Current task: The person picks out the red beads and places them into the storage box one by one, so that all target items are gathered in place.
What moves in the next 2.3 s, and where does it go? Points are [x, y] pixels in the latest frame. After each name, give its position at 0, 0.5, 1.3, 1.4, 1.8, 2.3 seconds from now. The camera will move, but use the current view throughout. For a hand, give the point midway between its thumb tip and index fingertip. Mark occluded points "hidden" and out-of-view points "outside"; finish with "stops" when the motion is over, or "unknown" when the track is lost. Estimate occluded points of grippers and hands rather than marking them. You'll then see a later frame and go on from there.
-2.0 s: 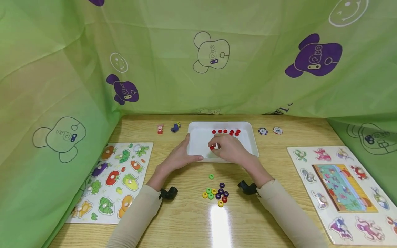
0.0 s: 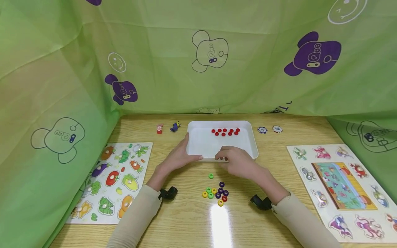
red bead: [225, 198] [224, 199] [221, 182] [222, 174] [216, 146] [211, 134]
right hand: [221, 163] [226, 197] [224, 186] [225, 177] [220, 149] [216, 135]

